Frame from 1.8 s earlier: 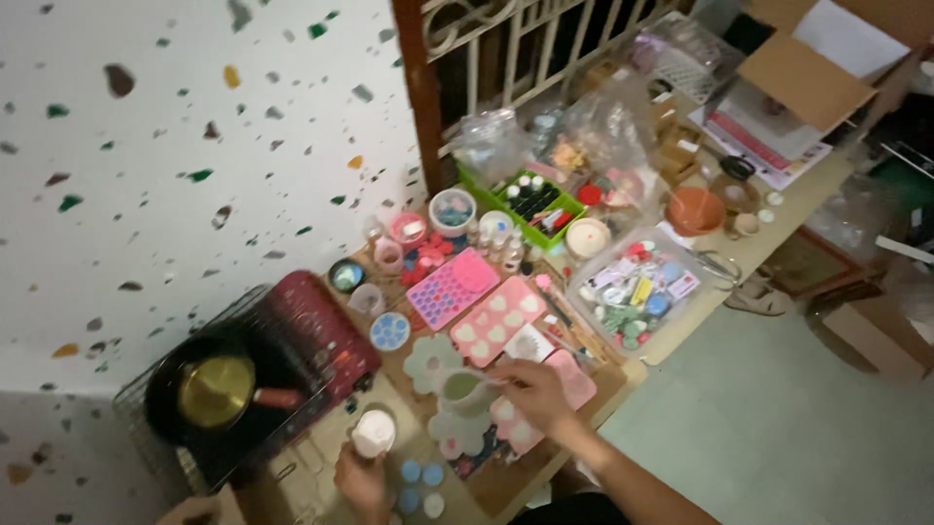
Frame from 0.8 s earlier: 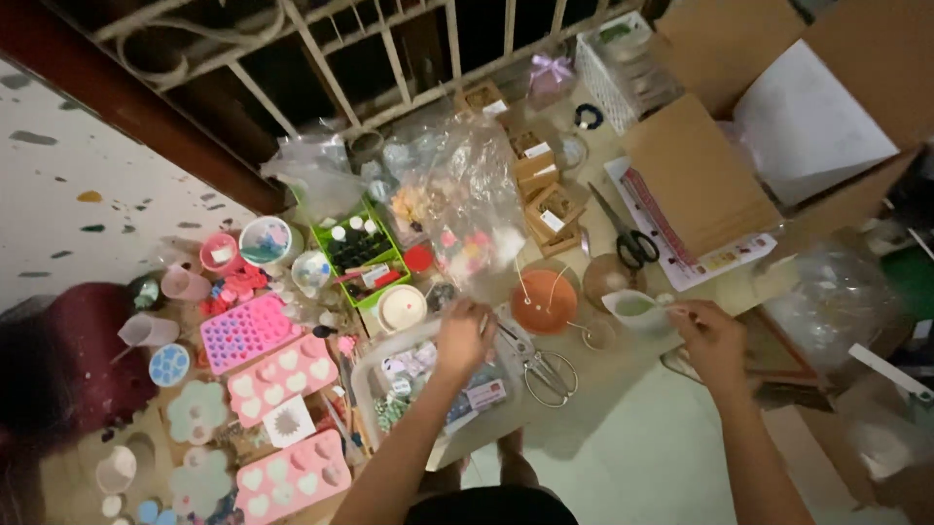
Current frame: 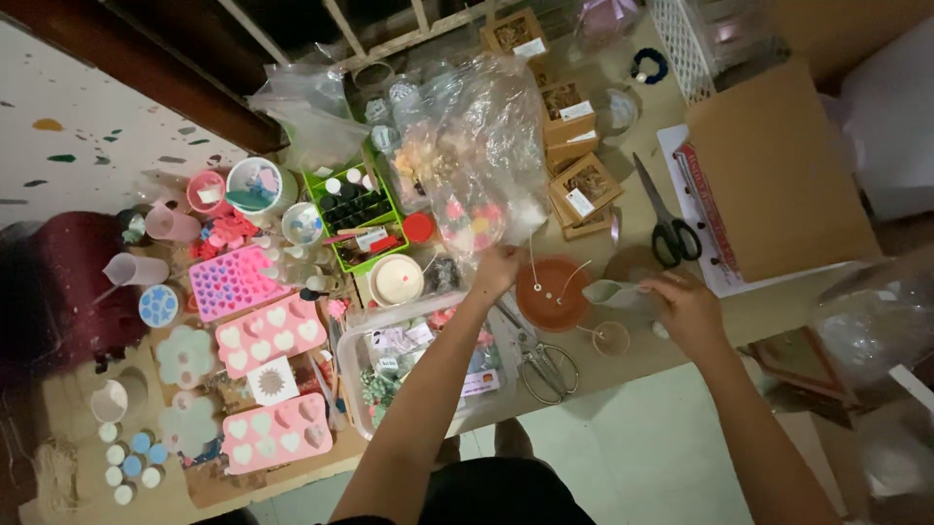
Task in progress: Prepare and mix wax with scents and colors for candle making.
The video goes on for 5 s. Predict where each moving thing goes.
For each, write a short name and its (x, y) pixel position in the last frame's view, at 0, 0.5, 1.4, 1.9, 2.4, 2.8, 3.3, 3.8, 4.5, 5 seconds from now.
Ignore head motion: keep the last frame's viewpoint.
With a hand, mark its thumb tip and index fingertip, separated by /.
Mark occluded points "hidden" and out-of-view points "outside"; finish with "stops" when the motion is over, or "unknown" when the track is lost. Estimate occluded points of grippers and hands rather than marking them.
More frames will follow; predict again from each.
clear plastic measuring jug with handle: (616, 296) (619, 293) (620, 289) (615, 290) (610, 287) (597, 284) (590, 287) (584, 290) (587, 286) (609, 261)
left hand: (526, 251)/(524, 254) (523, 251)/(530, 246) (523, 254)/(529, 251) (527, 253)/(535, 251) (526, 256)/(536, 254) (523, 264)/(533, 261) (520, 278)/(532, 277) (523, 289)/(534, 284) (516, 292)/(525, 288) (504, 374)/(519, 369)
right hand: (652, 296)/(645, 282) (651, 288)/(641, 277) (643, 277)/(637, 266) (646, 286)/(629, 270) (631, 282)/(620, 268) (605, 278)/(604, 263) (603, 282)/(593, 271) (601, 293)/(604, 293) (601, 284)/(601, 282) (633, 253)/(635, 240)

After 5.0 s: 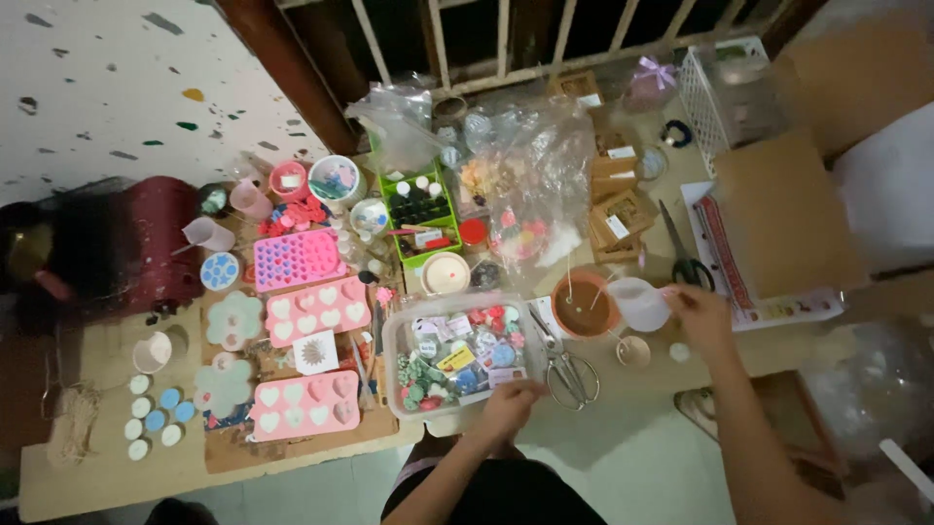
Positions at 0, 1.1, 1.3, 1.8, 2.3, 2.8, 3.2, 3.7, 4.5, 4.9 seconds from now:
clear plastic measuring jug with handle: (639, 303) (313, 268) (239, 306) (187, 338) (194, 346) (195, 347) (201, 350) (190, 354) (194, 351) (198, 351)
black saucepan with wooden handle: (20, 251) (20, 251) (20, 251) (20, 251) outside outside (45, 273) (113, 306) (116, 315) (121, 312)
left hand: (534, 396)/(547, 394) (200, 382)/(214, 374) (117, 407)/(132, 395) (179, 384)/(181, 364) (183, 366)/(179, 351) (186, 369)/(181, 351) (194, 372)/(180, 356) (183, 400)/(169, 372) (194, 413)/(187, 389) (200, 410)/(193, 388)
right hand: (663, 297)/(665, 287) (323, 272)/(324, 273) (254, 298)/(257, 298) (190, 332)/(196, 325) (85, 300)/(108, 295) (116, 296)/(130, 298) (166, 312)/(184, 313) (215, 348)/(233, 346) (209, 353)/(230, 349) (207, 350)/(230, 341)

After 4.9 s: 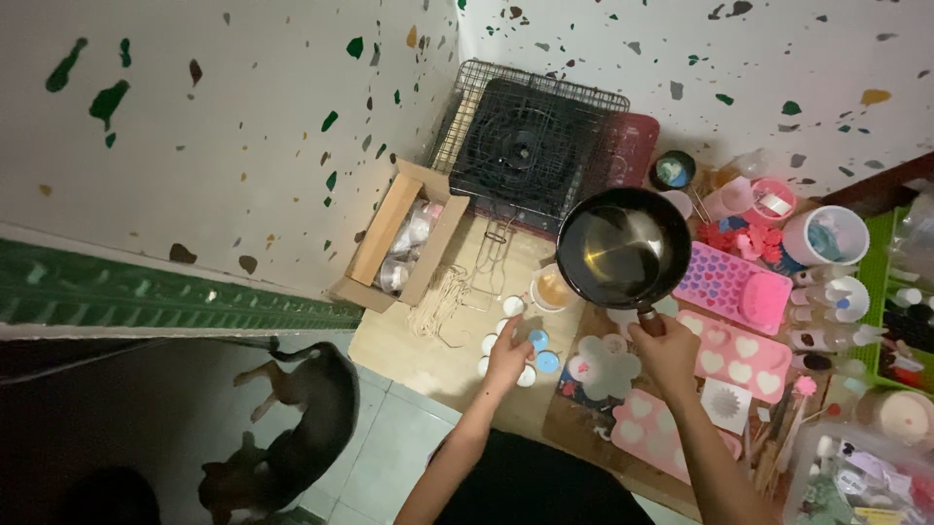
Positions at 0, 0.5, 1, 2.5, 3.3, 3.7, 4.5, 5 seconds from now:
black saucepan with wooden handle: (623, 248) (621, 249) (621, 227) (549, 140) (552, 129) stops
small translucent spouted beaker: (677, 204) (677, 204) (677, 204) (677, 204) (664, 225) (629, 317) (539, 348) (507, 338)
thin metal stirring spoon: (674, 232) (674, 232) (674, 232) (674, 232) hidden hidden (707, 272) (706, 255)
left hand: (529, 346)/(521, 315) (529, 344)/(522, 316) (530, 344)/(524, 313) (537, 347)/(540, 322) (532, 360)/(538, 347) (599, 342)/(583, 283) (581, 329)/(556, 295) (546, 319)/(510, 284)
right hand: (633, 325)/(646, 326) (633, 326)/(641, 326) (634, 311)/(639, 317) (537, 214)/(542, 221) (663, 214)/(673, 200) (639, 302)/(662, 268) (710, 262)/(700, 261) (565, 294)/(571, 267)

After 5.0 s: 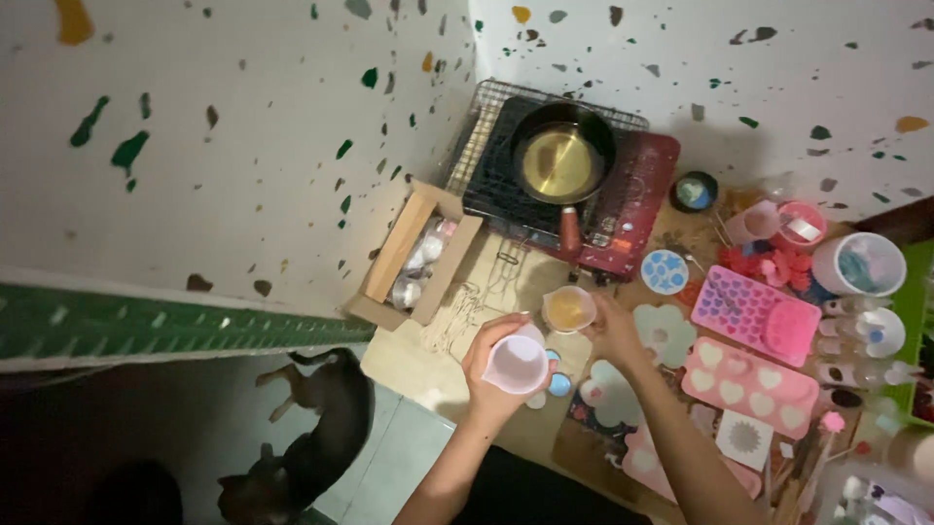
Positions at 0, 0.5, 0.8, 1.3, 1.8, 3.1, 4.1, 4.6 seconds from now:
clear plastic measuring jug with handle: (568, 309) (565, 310) (620, 320) (773, 382) (821, 395) (805, 322) (555, 323) (568, 317)
small translucent spouted beaker: (517, 363) (508, 378) (528, 340) (651, 360) (681, 372) (644, 348) (503, 352) (537, 338)
left hand: (553, 359)/(517, 324) (555, 377)/(508, 337) (563, 353)/(533, 323) (675, 395)/(654, 340) (702, 405)/(686, 346) (678, 382)/(651, 328) (532, 371)/(493, 329) (562, 358)/(531, 317)
right hand: (576, 325)/(583, 297) (592, 315)/(597, 307) (658, 321)/(663, 308) (821, 360)/(812, 331) (889, 393)/(853, 340) (882, 315)/(878, 299) (581, 325)/(581, 323) (607, 312)/(609, 298)

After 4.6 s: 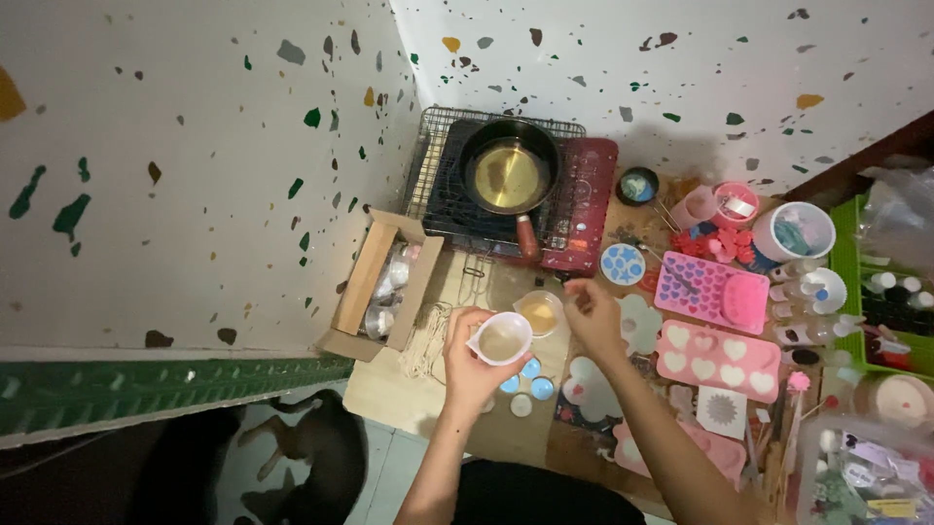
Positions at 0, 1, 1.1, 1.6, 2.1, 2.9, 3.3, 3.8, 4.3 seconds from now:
black saucepan with wooden handle: (509, 168) (509, 168) (509, 168) (509, 168) (509, 168) (509, 168) (500, 165) (538, 170) (684, 202)
small translucent spouted beaker: (501, 340) (567, 329) (564, 326) (553, 310) (550, 312) (635, 207) (632, 215) stops
left hand: (530, 355)/(493, 320) (537, 367)/(517, 331) (519, 366)/(507, 335) (512, 362)/(507, 341) (507, 350)/(505, 335) (499, 389)/(494, 374) (498, 375)/(500, 357) (486, 366)/(490, 354) (499, 361)/(505, 351)
right hand: (571, 301)/(571, 286) (567, 356)/(580, 312) (564, 353)/(576, 308) (548, 332)/(569, 317) (550, 333)/(564, 313) (623, 222)/(660, 201) (504, 233)/(510, 241) (532, 243)/(536, 252) (644, 273)/(644, 277)

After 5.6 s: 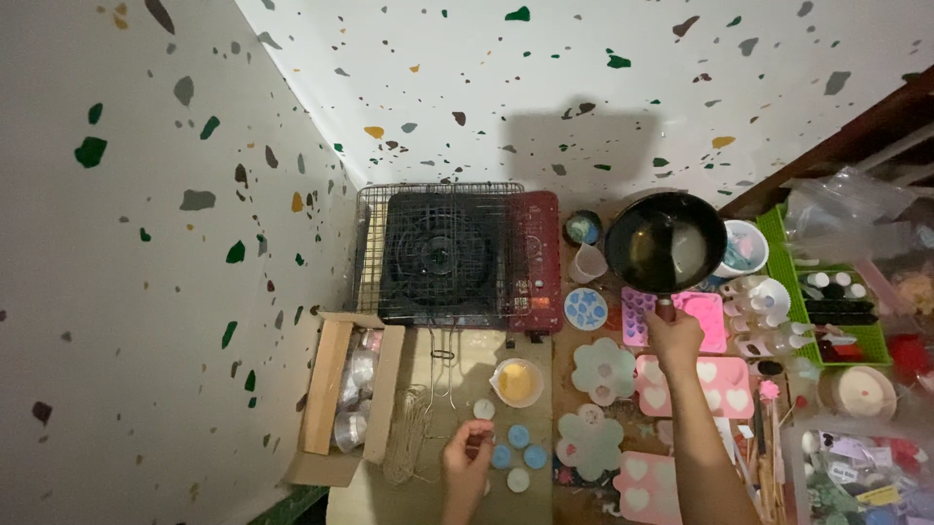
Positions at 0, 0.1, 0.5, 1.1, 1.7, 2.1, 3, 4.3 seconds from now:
black saucepan with wooden handle: (665, 242) (666, 242) (666, 241) (665, 242) (661, 247) (623, 235) (439, 238) (425, 230)
left hand: (489, 439)/(491, 428) (489, 440)/(490, 428) (486, 438)/(488, 429) (485, 440)/(488, 428) (483, 441)/(485, 429) (485, 441)/(486, 432) (489, 470)/(492, 449) (566, 480)/(566, 461)
right hand: (649, 313)/(657, 323) (648, 313)/(657, 323) (649, 313)/(660, 320) (651, 317)/(656, 327) (653, 318)/(653, 324) (625, 314)/(630, 320) (454, 306)/(461, 309) (760, 331)/(789, 330)

